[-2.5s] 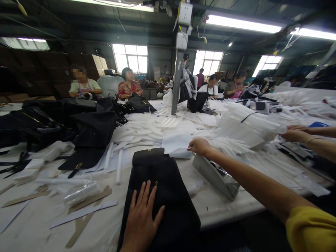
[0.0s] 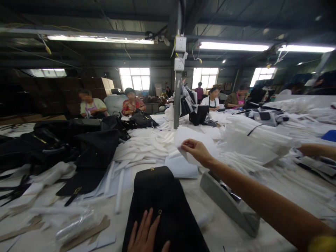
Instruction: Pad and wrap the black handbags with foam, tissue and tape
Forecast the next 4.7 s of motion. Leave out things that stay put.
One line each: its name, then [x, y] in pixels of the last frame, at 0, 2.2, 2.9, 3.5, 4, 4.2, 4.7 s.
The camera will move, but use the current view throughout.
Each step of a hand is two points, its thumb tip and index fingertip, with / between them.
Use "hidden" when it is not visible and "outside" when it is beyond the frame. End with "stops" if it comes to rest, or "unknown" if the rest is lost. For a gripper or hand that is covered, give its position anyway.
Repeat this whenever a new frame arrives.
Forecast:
white tissue paper sheet: [194, 146] [161, 180] [156, 181] outside outside outside [159, 249]
left hand: [159, 233]/[160, 213] [148, 201]/[148, 207] [142, 200]/[145, 198] outside outside/[163, 232] [161, 250]/[163, 220] [176, 233]/[180, 204]
right hand: [180, 145]/[182, 146] [195, 133]/[200, 127] [169, 226]/[163, 205] [172, 225]/[164, 207] [170, 224]/[164, 204] [171, 222]/[165, 202] [183, 199]/[178, 181]

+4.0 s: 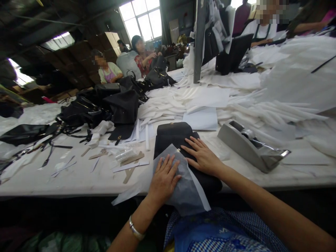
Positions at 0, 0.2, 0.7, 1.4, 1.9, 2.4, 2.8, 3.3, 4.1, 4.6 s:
white tissue paper sheet: [180, 181] [176, 180] [178, 169] [176, 165] [177, 164] [181, 165] [181, 167] [182, 166] [181, 162] [182, 161]
left hand: [180, 176]/[180, 162] [179, 171]/[180, 156] [190, 163]/[195, 147] [191, 160]/[190, 144] [185, 161]/[186, 146] [187, 161]/[186, 146] [185, 162]/[183, 145] [178, 155]/[176, 141] [184, 168]/[182, 151] [184, 169]/[183, 152]
right hand: [186, 159]/[181, 147] [187, 158]/[182, 146] [198, 144]/[194, 130] [193, 153]/[192, 135] [183, 172]/[176, 161] [203, 171]/[203, 170] [181, 160]/[182, 142] stops

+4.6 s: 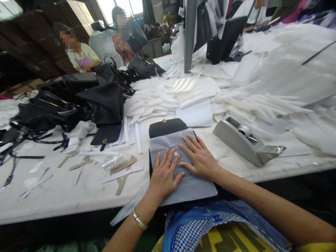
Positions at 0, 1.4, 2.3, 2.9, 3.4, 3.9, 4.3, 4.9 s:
white tissue paper sheet: [181, 167] [176, 150] stops
white foam stick: [139, 138] [139, 138] [133, 123] [177, 132] [171, 134] [166, 138] [166, 137] [169, 136]
left hand: [183, 173]/[180, 155] [164, 143]/[163, 137] [132, 128]/[129, 124] [172, 135]/[174, 132] [167, 133]/[171, 132] [170, 142]/[166, 135] [169, 142]/[167, 136] [177, 148]/[171, 135]
right hand: [181, 164]/[178, 145] [180, 143]/[177, 134] [181, 142]/[175, 134] [189, 136]/[183, 131] [186, 135]/[180, 130] [185, 137]/[180, 133] [184, 136]/[179, 131] [174, 120]/[170, 119]

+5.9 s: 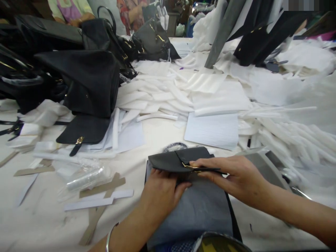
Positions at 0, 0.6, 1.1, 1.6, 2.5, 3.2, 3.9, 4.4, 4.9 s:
black handbag with gold clasp: [189, 196] [185, 195] [186, 193] [185, 195] [183, 194] [183, 193] [183, 192] [183, 190] [187, 193]
left hand: [188, 184]/[182, 165] [160, 184]/[160, 189] [175, 201]/[184, 185] [184, 198]/[194, 186] [184, 186]/[188, 184] [176, 196]/[191, 188] [182, 201]/[192, 189] [182, 200]/[192, 188] [178, 194]/[192, 184]
right hand: [202, 174]/[193, 166] [199, 196]/[185, 191] [201, 198]/[186, 192] [218, 211]/[205, 206] [215, 198]/[209, 189] [215, 199]/[211, 196] [215, 200]/[212, 198] [214, 201]/[211, 199] [224, 203]/[219, 193]

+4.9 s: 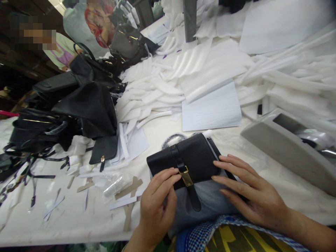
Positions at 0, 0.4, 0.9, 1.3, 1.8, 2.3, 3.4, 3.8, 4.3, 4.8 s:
black handbag with gold clasp: [189, 182] [190, 184] [191, 186] [194, 202] stops
long white tissue strip: hidden hidden hidden [136, 251] [136, 251] [136, 251] [153, 210] [149, 211] [134, 238] outside
left hand: [173, 186]/[184, 176] [183, 186]/[182, 161] [180, 186]/[181, 166] [211, 222]/[212, 199] [220, 237]/[219, 213] [238, 251]/[242, 222] [150, 227]/[152, 211] [136, 216]/[145, 205] [143, 234]/[129, 215] outside
right hand: [225, 186]/[214, 178] [224, 186]/[212, 179] [228, 186]/[219, 170] [232, 193]/[225, 166] [270, 225]/[262, 213] [265, 192]/[259, 186] [242, 183]/[241, 173] [245, 193]/[242, 182] [280, 217]/[280, 204] [290, 215]/[281, 208]

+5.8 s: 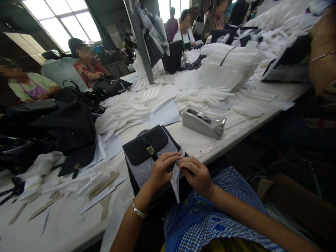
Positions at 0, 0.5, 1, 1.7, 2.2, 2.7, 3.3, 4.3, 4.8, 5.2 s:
long white tissue strip: [177, 172] [171, 171] [178, 172] [172, 132] [176, 138] [173, 139] [173, 153] [173, 170] [167, 207] [161, 222]
left hand: [177, 165]/[182, 158] [177, 166]/[180, 158] [136, 184]/[124, 171] [157, 195]/[162, 192] [181, 159]/[181, 143] [173, 151]/[179, 148] [173, 164]/[176, 162] [170, 178]/[176, 171] [171, 178]/[176, 173] [170, 178]/[175, 174]
right hand: [182, 167]/[178, 168] [181, 166]/[172, 162] [184, 170]/[178, 161] [175, 137]/[170, 134] [182, 145]/[174, 140] [179, 155]/[171, 153] [182, 170]/[175, 162] [178, 199]/[167, 199] [172, 216]/[164, 216] [174, 247]/[165, 246]

